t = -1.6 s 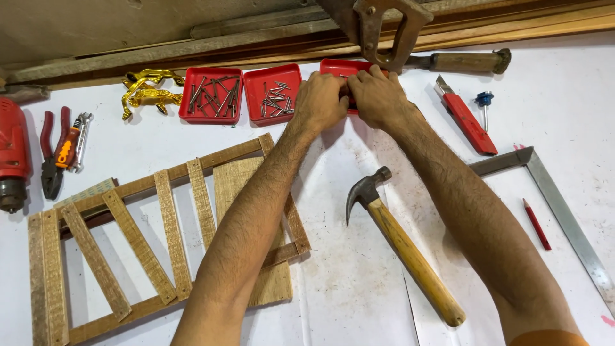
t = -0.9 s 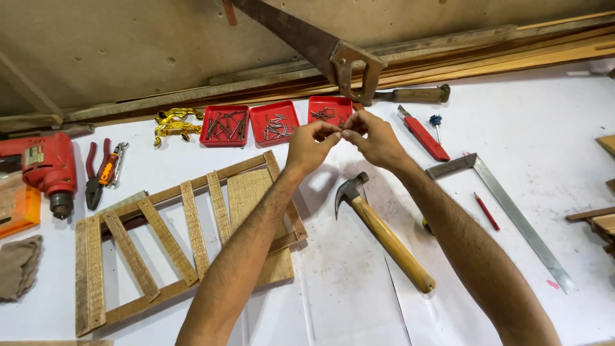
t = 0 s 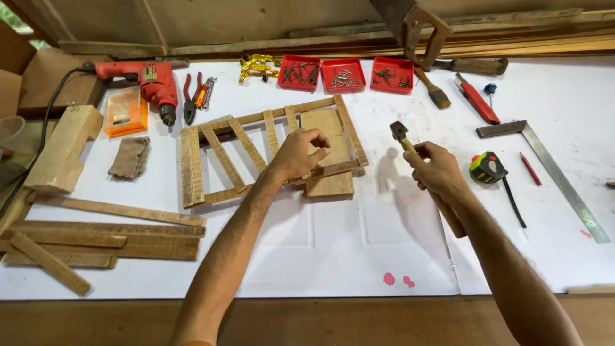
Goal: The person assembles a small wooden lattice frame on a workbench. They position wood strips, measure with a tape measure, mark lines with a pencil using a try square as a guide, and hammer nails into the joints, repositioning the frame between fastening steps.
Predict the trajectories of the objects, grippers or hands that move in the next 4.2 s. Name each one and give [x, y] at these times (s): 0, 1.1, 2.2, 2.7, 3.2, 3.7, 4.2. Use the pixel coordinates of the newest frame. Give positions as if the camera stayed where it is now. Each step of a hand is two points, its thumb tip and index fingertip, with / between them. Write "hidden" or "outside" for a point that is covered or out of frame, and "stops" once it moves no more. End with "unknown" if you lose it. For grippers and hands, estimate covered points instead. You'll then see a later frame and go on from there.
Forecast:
claw hammer with wooden handle: [428, 179] [361, 186] [360, 188] [353, 186] [349, 194] [349, 185] [348, 193]
left hand: [328, 152]/[327, 148] [306, 170]/[305, 167] [302, 175]/[304, 163] [295, 181]/[299, 168] stops
right hand: [404, 155]/[412, 157] [335, 172]/[338, 169] [338, 174]/[341, 171] [331, 175]/[335, 173] [328, 174]/[333, 176] [328, 177]/[331, 172] [327, 181]/[335, 185]

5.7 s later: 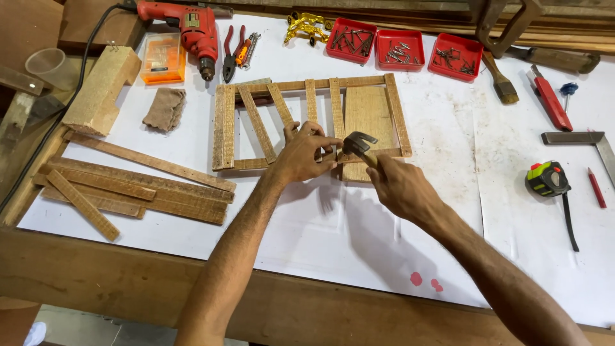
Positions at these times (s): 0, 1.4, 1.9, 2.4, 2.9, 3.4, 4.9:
claw hammer with wooden handle: [392, 185] [466, 166] [467, 176] stops
wooden lattice frame: [310, 123] [317, 125] [325, 105] [306, 110] [307, 115] [308, 121] [311, 132]
red pencil: [597, 188] [597, 188] [597, 188] [597, 188] [597, 188] [597, 188] [610, 186]
left hand: [336, 167]/[341, 146] [358, 147]/[348, 116] [345, 135]/[352, 109] [329, 134]/[332, 109] [335, 136]/[334, 114] [338, 138]/[337, 118] [501, 191]/[516, 171]
right hand: [371, 172]/[378, 180] [444, 150]/[456, 146] [403, 147]/[400, 155] [384, 136]/[383, 143] [388, 141]/[391, 155] [393, 146]/[391, 159] [588, 194]/[597, 184]

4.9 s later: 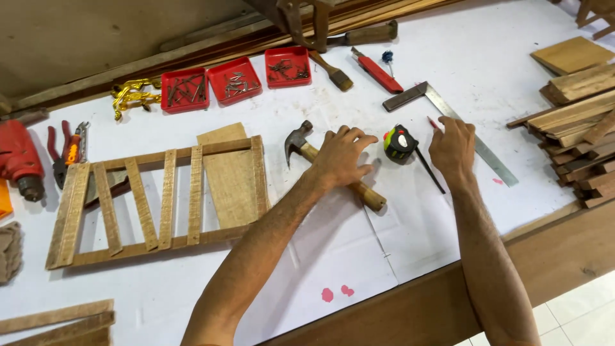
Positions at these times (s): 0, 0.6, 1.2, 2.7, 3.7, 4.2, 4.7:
black and green tape measure: [400, 143] [406, 137] [390, 152] [269, 132] [268, 144] stops
red pencil: [434, 126] hidden hidden hidden [288, 119] hidden hidden
left hand: [369, 163]/[373, 141] [405, 165]/[404, 118] [399, 175]/[381, 136] [210, 137]/[210, 138] [236, 140]/[234, 139] stops
right hand: [436, 132]/[439, 121] [405, 130]/[408, 128] [389, 170]/[380, 139] [268, 145]/[264, 126] [266, 159]/[263, 135] [264, 160]/[263, 136] [259, 163]/[258, 131]

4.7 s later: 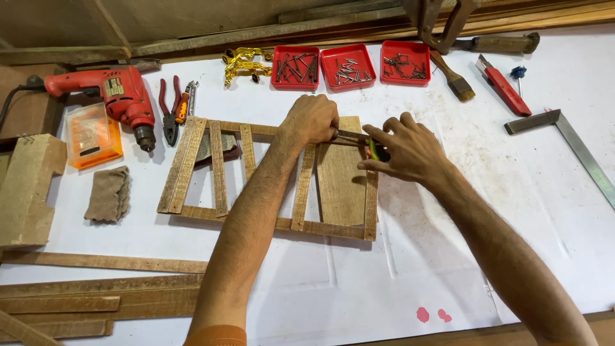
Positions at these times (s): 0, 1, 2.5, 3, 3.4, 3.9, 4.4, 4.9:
black and green tape measure: [380, 150] [386, 136] [386, 138] [384, 138] [384, 141] [400, 177] [407, 212] [451, 208]
red pencil: hidden hidden [358, 137] [371, 139] [372, 116] [378, 141] [379, 176] [446, 165]
left hand: [333, 132]/[331, 129] [332, 129]/[335, 129] [339, 129]/[339, 128] [337, 128]/[338, 129] [336, 129]/[337, 127] [334, 187]/[339, 153] [322, 220]/[321, 172] [417, 209]/[412, 167]
right hand: [360, 167]/[365, 132] [354, 142]/[366, 146] [356, 139]/[358, 135] [360, 140]/[360, 135] [366, 140]/[369, 131] [383, 159]/[379, 156] [389, 192]/[383, 187] [440, 176]/[440, 174]

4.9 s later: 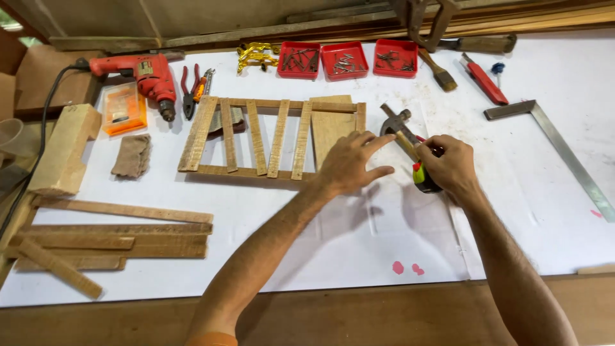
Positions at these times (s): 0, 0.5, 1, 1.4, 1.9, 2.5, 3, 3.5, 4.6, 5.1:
black and green tape measure: [426, 177] [515, 194] [528, 178] [530, 171] [525, 173] [533, 174] stops
red pencil: [421, 140] [535, 159] [566, 147] [567, 149] [573, 151] [498, 132] [372, 142] [365, 140] [353, 108] [353, 107]
metal try square: [561, 146] [561, 146] [561, 146] [537, 147] [542, 147] [473, 133] [351, 145] [344, 151] stops
left hand: [394, 175]/[391, 139] [524, 216]/[513, 154] [530, 195]/[538, 151] [532, 191]/[528, 158] [534, 196]/[517, 154] [441, 112]/[442, 81] [337, 108]/[338, 91] [331, 114]/[335, 105] [323, 111]/[322, 104] [320, 114]/[324, 99]
right hand: [416, 149]/[417, 149] [520, 158]/[526, 168] [548, 155]/[548, 157] [543, 162]/[553, 162] [549, 157]/[563, 158] [484, 135]/[482, 138] [362, 153]/[362, 148] [350, 159]/[358, 153] [338, 121]/[351, 124] [341, 117]/[350, 118]

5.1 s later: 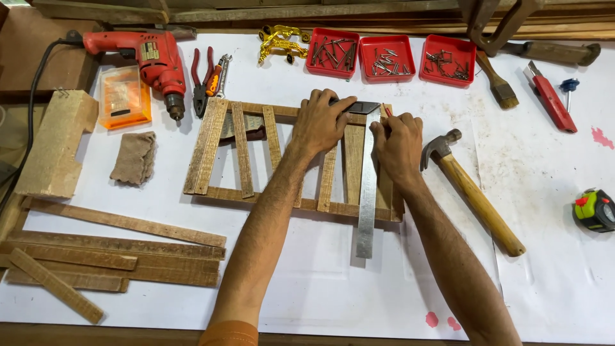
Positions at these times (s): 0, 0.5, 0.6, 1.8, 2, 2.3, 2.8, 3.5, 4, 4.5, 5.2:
black and green tape measure: [595, 210] [595, 210] [595, 210] [595, 210] [595, 210] [595, 210] [595, 210] [595, 210] [582, 200] [486, 155] [391, 113]
red pencil: [388, 113] [388, 113] [387, 113] [387, 116] [387, 115] [388, 115] [389, 115] [515, 159] [606, 176] [486, 122] [383, 93]
metal try square: [369, 161] [369, 161] [370, 162] [368, 161] [369, 160] [369, 159] [368, 159] [503, 179] [504, 211] [529, 224] [529, 224]
left hand: [347, 118]/[353, 99] [345, 112]/[350, 97] [339, 111]/[349, 98] [356, 125]/[343, 98] [344, 118]/[342, 96] [339, 113]/[342, 96] [349, 110]/[344, 94] [463, 152]/[453, 138] [502, 170]/[500, 154] [477, 145]/[474, 127] [344, 108]/[344, 107]
right hand: [373, 125]/[383, 126] [371, 126]/[383, 130] [370, 126]/[382, 129] [370, 126]/[382, 129] [371, 126]/[382, 131] [371, 127]/[382, 131] [374, 121]/[382, 128] [481, 171]/[499, 168] [549, 198]/[591, 185] [464, 168]/[476, 133] [374, 127]/[380, 102]

